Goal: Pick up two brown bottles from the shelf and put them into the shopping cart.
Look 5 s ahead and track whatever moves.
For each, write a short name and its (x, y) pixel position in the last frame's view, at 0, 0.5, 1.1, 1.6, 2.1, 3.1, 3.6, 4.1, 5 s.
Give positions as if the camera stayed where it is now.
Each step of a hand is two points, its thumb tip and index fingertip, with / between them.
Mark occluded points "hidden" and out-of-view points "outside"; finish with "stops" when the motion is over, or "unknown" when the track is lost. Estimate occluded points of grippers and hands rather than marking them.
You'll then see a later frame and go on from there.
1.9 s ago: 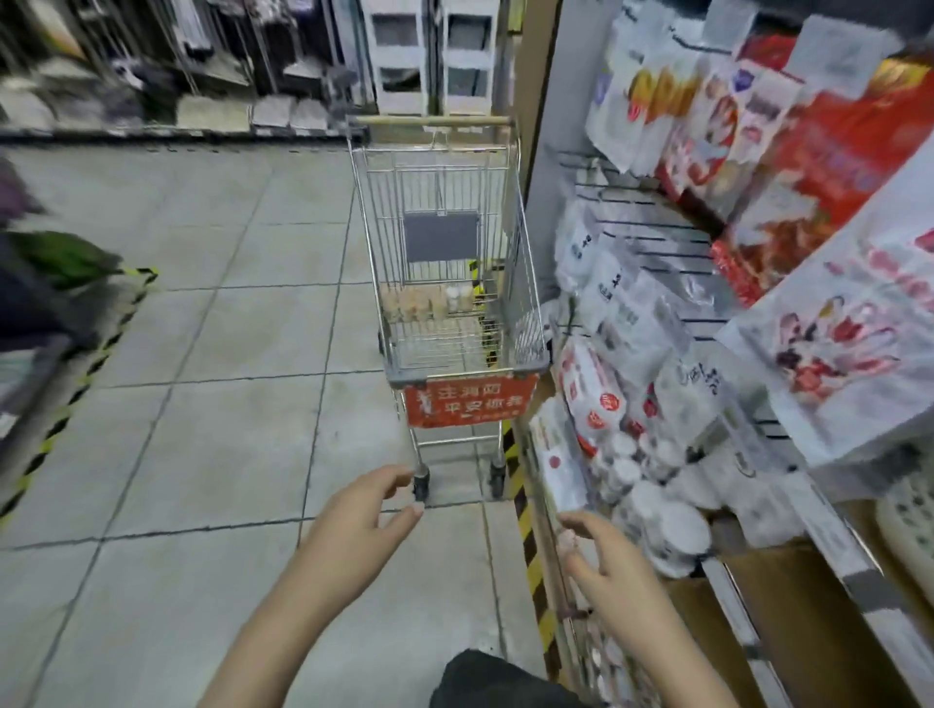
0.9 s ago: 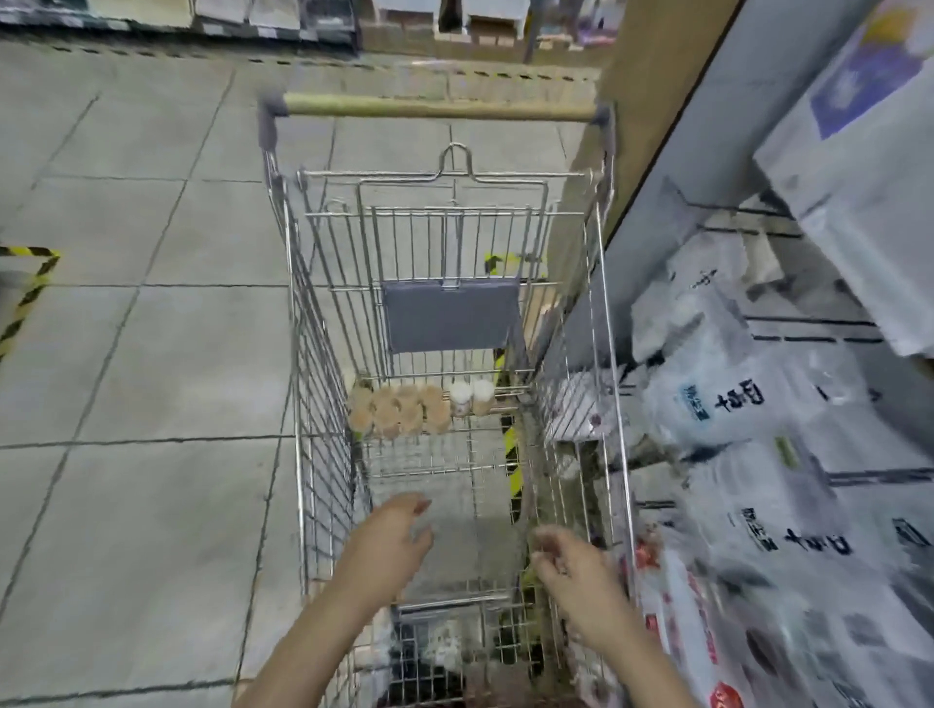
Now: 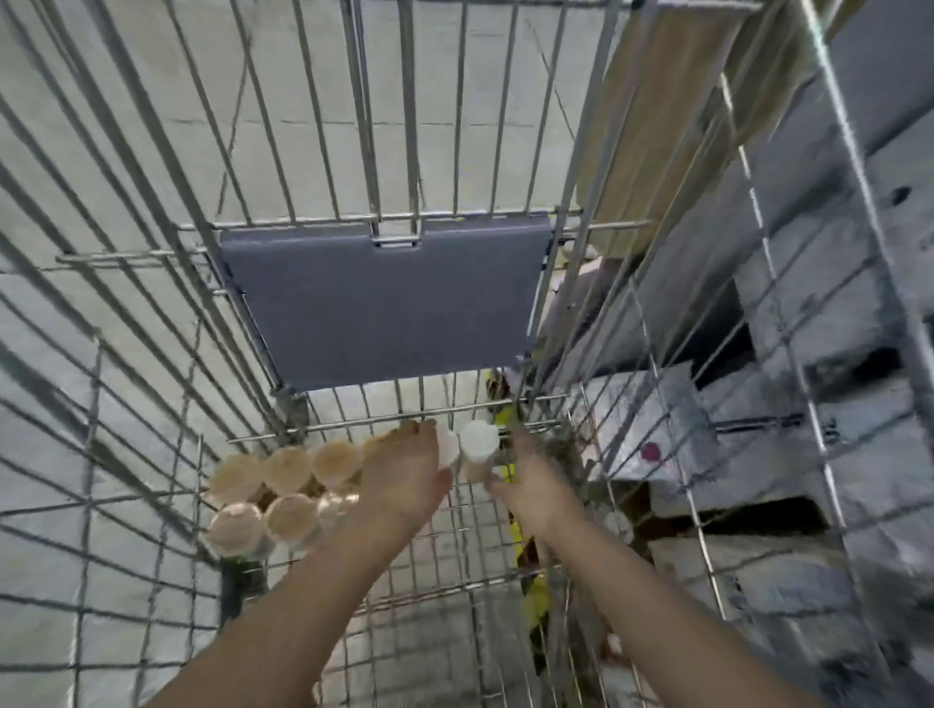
white-capped toothpick bottle: (479, 447) (522, 462) hidden hidden hidden hidden hidden hidden hidden
left hand: (453, 459)/(433, 426) (453, 489)/(445, 435) unknown
right hand: (486, 476)/(504, 420) (497, 472)/(516, 438) unknown

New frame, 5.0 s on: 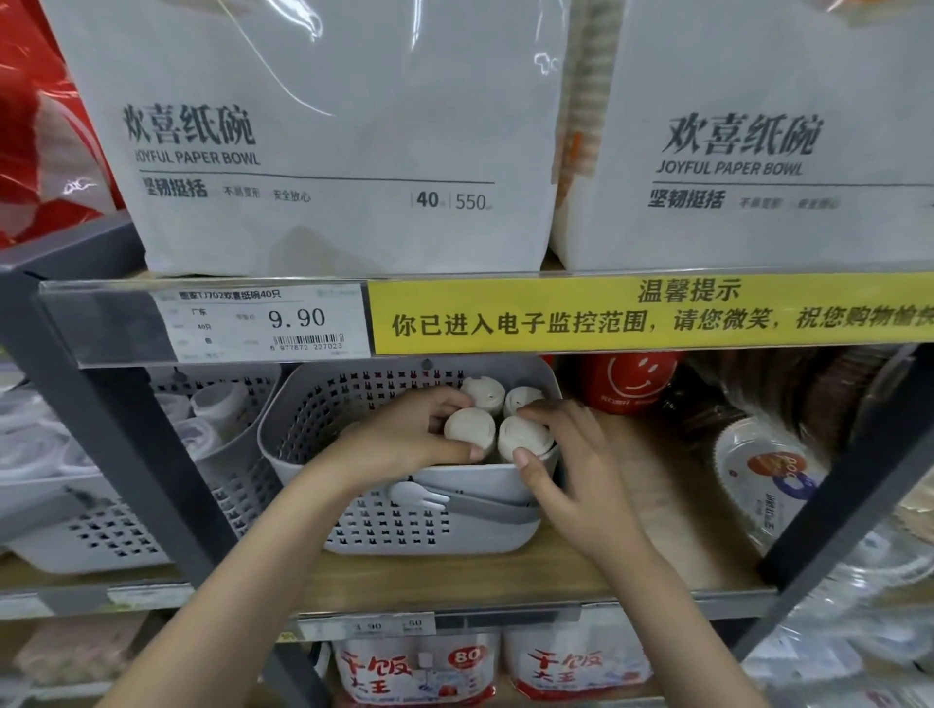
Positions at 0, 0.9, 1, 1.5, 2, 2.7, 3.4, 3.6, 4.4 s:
left hand: (483, 457)/(482, 409) (367, 491)/(381, 452) (279, 571)/(307, 529) unknown
right hand: (517, 442)/(516, 415) (467, 503)/(462, 463) (392, 558)/(383, 518) outside outside outside outside outside outside

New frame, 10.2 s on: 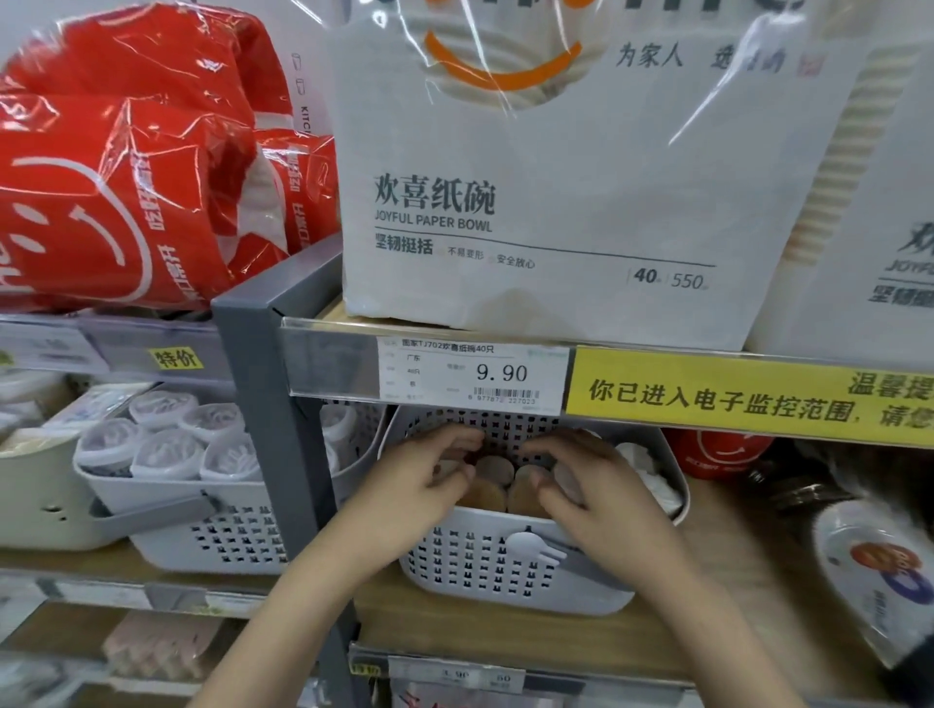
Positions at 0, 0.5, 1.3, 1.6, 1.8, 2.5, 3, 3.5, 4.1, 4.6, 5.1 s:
left hand: (474, 463)/(491, 433) outside/(170, 658) unknown
right hand: (527, 470)/(516, 443) (284, 691)/(264, 664) outside outside outside outside outside outside outside outside outside

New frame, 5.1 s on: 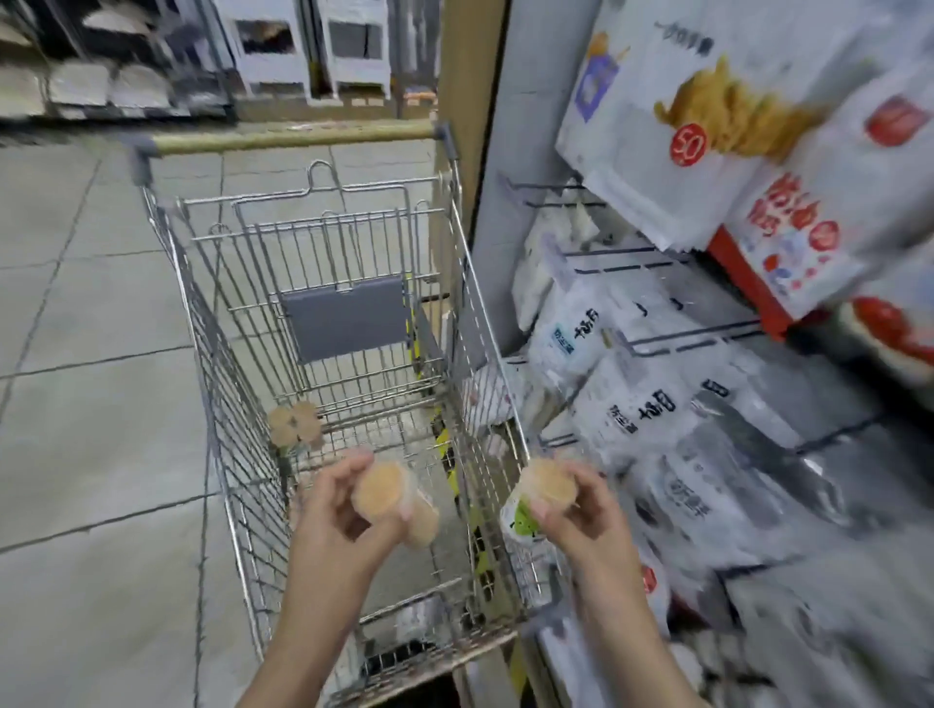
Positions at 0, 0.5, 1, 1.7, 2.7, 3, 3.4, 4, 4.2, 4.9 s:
brown toothpick bottle: (394, 501) outside outside hidden hidden hidden hidden hidden hidden hidden
brown toothpick bottle with green label: (537, 499) outside hidden hidden hidden hidden hidden hidden hidden hidden
left hand: (413, 513)/(386, 462) outside unknown
right hand: (527, 520)/(545, 474) outside unknown

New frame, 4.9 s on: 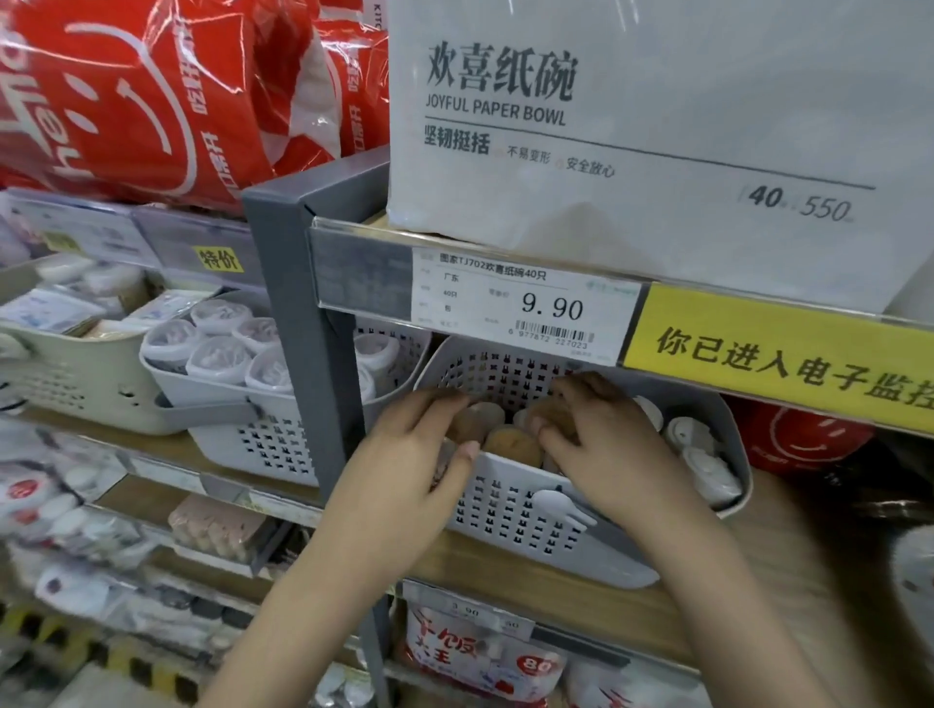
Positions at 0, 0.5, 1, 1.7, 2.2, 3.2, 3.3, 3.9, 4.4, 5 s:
left hand: (480, 431)/(479, 385) (190, 642)/(220, 567) outside outside outside outside outside outside outside outside
right hand: (536, 413)/(545, 384) (308, 605)/(294, 576) outside outside outside outside outside outside outside outside

